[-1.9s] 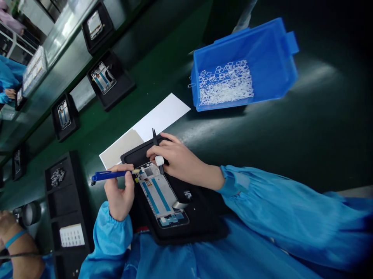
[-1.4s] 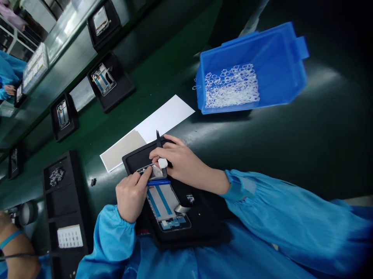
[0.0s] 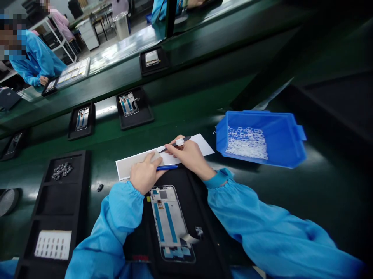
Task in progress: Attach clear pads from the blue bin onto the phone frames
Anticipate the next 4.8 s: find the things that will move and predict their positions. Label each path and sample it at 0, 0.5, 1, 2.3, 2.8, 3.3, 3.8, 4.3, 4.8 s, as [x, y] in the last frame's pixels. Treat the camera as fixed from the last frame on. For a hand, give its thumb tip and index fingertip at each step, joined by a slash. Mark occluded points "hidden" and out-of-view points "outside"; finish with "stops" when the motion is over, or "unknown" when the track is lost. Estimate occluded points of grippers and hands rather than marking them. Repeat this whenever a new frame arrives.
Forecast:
blue pen-shaped pressing tool: [165, 167] [149, 164] [161, 176] [168, 178] [168, 176] [167, 177] [133, 190] [137, 236] [110, 171]
black tweezers with white wrap: [177, 143] [205, 168] [193, 185] [197, 187] [193, 189] [190, 196] [215, 189] [216, 190] [257, 168]
black tray with phone frame: [178, 222] [178, 222] [178, 222] [178, 222] [178, 222] [178, 222] [179, 221] [172, 222] [152, 165]
left hand: [164, 169]/[161, 159] [156, 166]/[157, 165] [162, 181]/[160, 186] [162, 182]/[159, 183] [162, 183]/[159, 185] [162, 183]/[158, 183] [140, 192]/[138, 184] [153, 244]/[137, 209] [127, 171]/[123, 162]
right hand: [164, 145]/[170, 147] [188, 162]/[194, 170] [178, 179]/[182, 188] [179, 180]/[184, 191] [178, 181]/[183, 192] [176, 186]/[181, 196] [195, 178]/[194, 178] [200, 177]/[197, 174] [231, 156]/[220, 155]

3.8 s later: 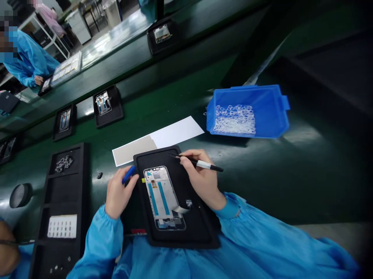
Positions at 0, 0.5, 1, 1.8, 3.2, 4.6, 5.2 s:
blue pen-shaped pressing tool: [129, 174] [136, 214] [107, 159] [104, 124] [185, 256] [99, 174] [87, 178]
black tweezers with white wrap: [200, 164] [202, 165] [235, 139] [185, 144] [190, 144] [169, 136] [163, 143]
black tray with phone frame: [171, 197] [167, 201] [145, 147] [108, 96] stops
black tray with phone frame: [108, 106] [108, 106] [108, 106] [97, 107] [172, 200] [170, 196] [170, 196]
left hand: [135, 175]/[134, 169] [150, 219]/[135, 192] [122, 157]/[119, 150] [101, 129]/[100, 124] [186, 260]/[177, 235] [99, 175]/[98, 173] [93, 176]/[94, 174]
right hand: [183, 156]/[182, 157] [186, 154]/[186, 153] [211, 131]/[204, 132] [177, 141]/[166, 148] [180, 144]/[177, 136] [159, 144]/[159, 134] [155, 148]/[152, 142]

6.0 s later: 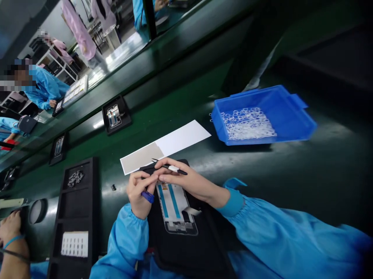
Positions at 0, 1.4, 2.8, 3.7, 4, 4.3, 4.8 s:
blue pen-shaped pressing tool: [147, 197] [127, 193] [127, 183] [140, 180] [144, 182] [148, 179] [150, 180]
black tweezers with white wrap: [171, 167] [172, 165] [215, 144] [181, 167] stops
left hand: [154, 178]/[157, 176] [139, 183]/[140, 185] [138, 179]/[134, 179] [150, 178]/[146, 177] [153, 181]/[150, 178] [156, 179]/[155, 176] [159, 178]/[159, 176]
right hand: [159, 177]/[157, 169] [158, 172]/[158, 165] [198, 143]/[202, 136] [183, 171]/[174, 171] [178, 174]/[172, 174] [179, 174]/[173, 173] [182, 175]/[173, 173]

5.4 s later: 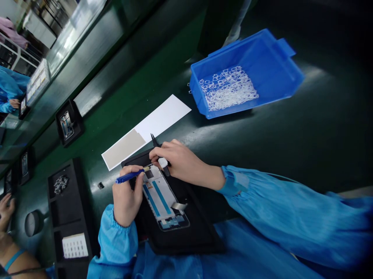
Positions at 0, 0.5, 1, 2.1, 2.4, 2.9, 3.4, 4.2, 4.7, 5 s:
blue pen-shaped pressing tool: [131, 176] [139, 176] [128, 170] [131, 168] [140, 173] [132, 173] [133, 169] [131, 176] [133, 176] [135, 178]
right hand: [164, 160]/[154, 162] [165, 161]/[154, 162] [165, 160]/[156, 162] [167, 161]/[156, 163] [165, 162]/[154, 162] [165, 161]/[154, 162] [166, 161]/[154, 162] [170, 162]/[155, 162] stops

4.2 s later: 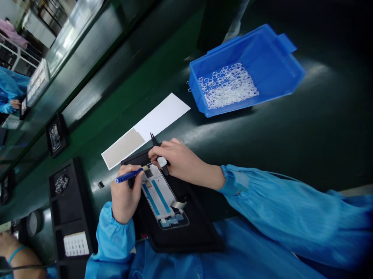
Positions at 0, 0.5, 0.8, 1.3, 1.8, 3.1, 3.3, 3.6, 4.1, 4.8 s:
blue pen-shaped pressing tool: [130, 175] [132, 176] [134, 178] [140, 187] [137, 183] [156, 177] [154, 179] [149, 148] [150, 148] [142, 157]
black tweezers with white wrap: [160, 155] [160, 155] [160, 156] [160, 155] [159, 155] [173, 137] [167, 128] [150, 119] [149, 119] [168, 158]
left hand: [140, 171]/[139, 169] [142, 171]/[142, 169] [143, 172]/[144, 171] [145, 176]/[147, 176] [145, 174]/[146, 173] [143, 180]/[149, 168] [142, 177]/[148, 164] [144, 153]/[143, 142] [145, 152]/[144, 142] [144, 161]/[145, 168]
right hand: [169, 161]/[154, 161] [170, 161]/[154, 161] [170, 161]/[155, 162] [171, 161]/[155, 162] [170, 160]/[155, 161] [160, 135]/[152, 134] [150, 131]/[151, 130] [140, 124]/[145, 126] [137, 123]/[145, 124] [152, 158]/[160, 163]

